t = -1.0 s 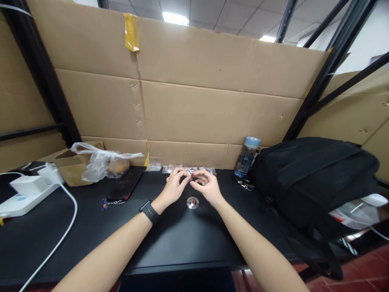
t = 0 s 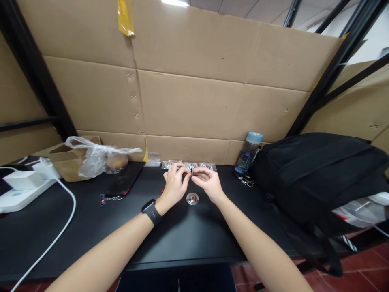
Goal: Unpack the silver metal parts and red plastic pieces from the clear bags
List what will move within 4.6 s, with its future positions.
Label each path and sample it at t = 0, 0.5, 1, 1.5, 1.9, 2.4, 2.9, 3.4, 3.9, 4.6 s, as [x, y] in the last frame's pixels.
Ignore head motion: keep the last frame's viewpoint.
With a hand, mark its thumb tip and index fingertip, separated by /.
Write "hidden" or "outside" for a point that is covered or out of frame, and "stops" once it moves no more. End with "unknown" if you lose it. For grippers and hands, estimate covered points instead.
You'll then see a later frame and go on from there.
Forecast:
silver metal disc: [194, 173] [195, 176] [193, 179] [194, 184] stops
silver metal disc: hidden hidden hidden hidden [208, 181] [208, 181] [208, 181] [204, 172] [195, 173] [207, 176]
red plastic peg: [190, 174] [192, 176] [193, 178] [194, 180] stops
red plastic peg: hidden hidden hidden [166, 189] [167, 189] [172, 185] [177, 180] [186, 174] [189, 173] hidden
left hand: [189, 174]/[190, 174] [190, 174]/[191, 174] [189, 172]/[192, 170] [173, 180]/[176, 179] [168, 187]/[166, 188] [171, 187]/[169, 189] [177, 180]/[177, 180] [186, 175]/[186, 176] [189, 174]/[189, 175] [176, 181]/[175, 186]
right hand: [192, 178]/[194, 172] [194, 178]/[193, 173] [193, 176]/[193, 179] [195, 179]/[194, 180] [208, 187]/[206, 177] [207, 185]/[204, 177] [208, 186]/[206, 178] [199, 177]/[200, 171] [192, 180]/[193, 173] [205, 182]/[204, 178]

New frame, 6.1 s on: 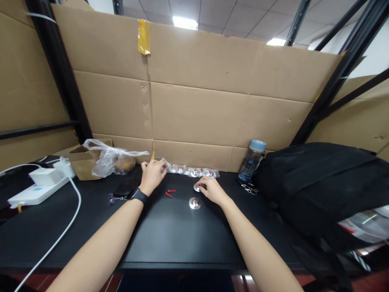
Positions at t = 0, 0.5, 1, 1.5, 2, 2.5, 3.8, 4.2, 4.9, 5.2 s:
silver metal disc with red peg: [195, 203] [197, 201] [192, 198] [194, 178] [196, 178] [206, 178] [197, 189] hidden hidden hidden
silver metal disc: [198, 187] [203, 194] [199, 193] [198, 178] [199, 178] [209, 178] [201, 189] hidden hidden hidden
red plastic peg: hidden hidden hidden hidden [202, 176] [212, 178] hidden hidden hidden hidden
small clear plastic bag: [164, 164] [185, 179] [185, 179] [187, 181] [189, 182] [191, 184] [192, 183] [194, 185] [193, 184] [193, 179]
left hand: [165, 169]/[168, 168] [201, 206]/[202, 204] [194, 191]/[191, 197] [192, 174]/[192, 175] [193, 175]/[194, 175] [188, 194]/[191, 189] [190, 209]/[198, 197] [188, 211]/[199, 199] [188, 185]/[188, 186] [186, 184]/[187, 178]
right hand: [201, 187]/[196, 188] [205, 191]/[201, 192] [202, 189]/[202, 192] [198, 176]/[198, 178] [197, 183]/[198, 171] [204, 183]/[205, 173] [199, 195]/[199, 191] [198, 189]/[199, 184] [199, 188]/[199, 188] [201, 183]/[200, 178]

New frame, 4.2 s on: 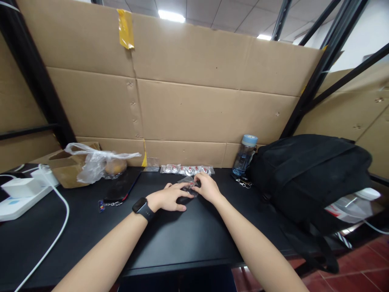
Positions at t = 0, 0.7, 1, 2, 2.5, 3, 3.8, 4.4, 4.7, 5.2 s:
silver metal disc: hidden hidden hidden hidden [207, 185] [208, 185] [208, 187] [189, 177] stops
red plastic peg: [166, 192] [166, 192] [166, 192] [166, 192] [166, 192] [167, 191] [178, 179] [185, 176] [185, 179] [188, 179]
small clear plastic bag: [189, 184] [188, 183] [187, 178] [184, 179] [181, 175] stops
left hand: [184, 210]/[195, 198] [183, 185]/[183, 186] [181, 183]/[181, 177] [178, 178]/[177, 181] [174, 173]/[172, 173] [169, 188]/[169, 191] [178, 179]/[179, 178] [186, 177]/[187, 178] [186, 178]/[187, 179] [187, 181]/[188, 181]
right hand: [193, 188]/[194, 182] [194, 186]/[194, 187] [196, 181]/[195, 177] [193, 185]/[191, 176] [205, 190]/[203, 181] [207, 191]/[204, 182] [212, 194]/[204, 185] [187, 186]/[190, 173] [187, 187]/[189, 176] [190, 181]/[190, 184]

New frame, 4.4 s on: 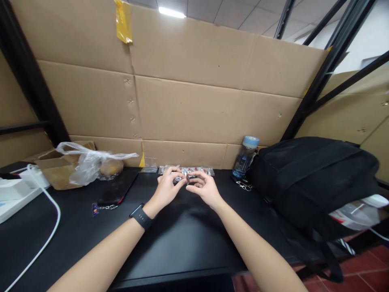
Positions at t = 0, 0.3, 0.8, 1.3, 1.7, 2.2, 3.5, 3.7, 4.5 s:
silver metal disc: [190, 179] [190, 181] [191, 182] [191, 203] stops
silver metal disc: hidden hidden hidden hidden [209, 188] [206, 191] [194, 177] [191, 179] [190, 180]
red plastic peg: [185, 178] [185, 181] [188, 182] [193, 199] stops
red plastic peg: hidden hidden hidden [165, 200] [176, 185] [179, 182] [185, 180] stops
left hand: [186, 179]/[187, 180] [186, 180]/[187, 181] [187, 183]/[188, 184] [163, 200]/[166, 199] [175, 188]/[175, 190] [179, 185]/[179, 187] [185, 178]/[186, 178] stops
right hand: [187, 189]/[190, 175] [187, 190]/[190, 179] [190, 184]/[190, 187] [195, 196]/[196, 196] [209, 195]/[206, 187] [206, 198]/[203, 189] [192, 183]/[194, 173] [187, 187]/[190, 177] [189, 183]/[190, 182]

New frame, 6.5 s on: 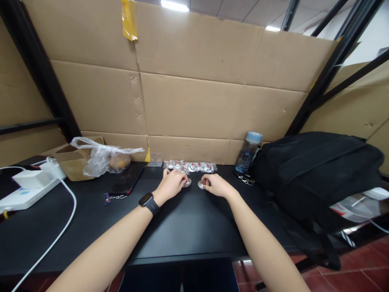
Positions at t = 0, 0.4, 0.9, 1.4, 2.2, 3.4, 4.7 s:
silver metal disc: [187, 182] [190, 182] [191, 174] [191, 175] [195, 174] [208, 187] hidden
silver metal disc: [202, 184] [197, 183] [195, 174] [194, 175] [197, 174] [210, 186] hidden
red plastic peg: hidden hidden hidden hidden [200, 175] [212, 184] hidden
small clear plastic bag: [156, 160] [156, 160] [156, 160] [156, 160] [154, 160] [197, 182] [198, 184]
left hand: [186, 180]/[186, 183] [188, 179]/[188, 182] [191, 174]/[191, 175] [190, 177]/[191, 178] [154, 170]/[155, 166] [196, 202]/[202, 194] [195, 206]/[204, 198]
right hand: [205, 186]/[202, 184] [200, 181]/[198, 184] [194, 175]/[195, 176] [193, 177]/[191, 170] [194, 182]/[193, 167] [209, 193]/[207, 187] [200, 183]/[202, 178]

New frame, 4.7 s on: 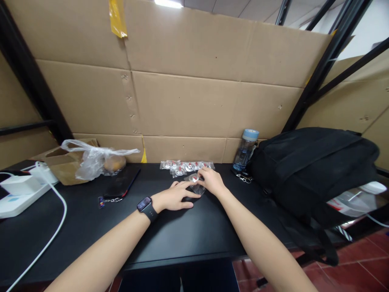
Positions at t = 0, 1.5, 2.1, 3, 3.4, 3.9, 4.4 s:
small clear plastic bag: [194, 184] [190, 180] [192, 181] [193, 179] [195, 172] stops
left hand: [193, 206]/[201, 198] [186, 185]/[187, 183] [185, 178]/[187, 173] [181, 183]/[184, 181] [170, 186]/[166, 176] [175, 187]/[169, 174] [175, 187]/[169, 174]
right hand: [197, 182]/[199, 178] [197, 184]/[193, 181] [198, 179]/[197, 178] [198, 180]/[196, 179] [201, 179]/[203, 171] [202, 190]/[206, 175] [202, 190]/[206, 175]

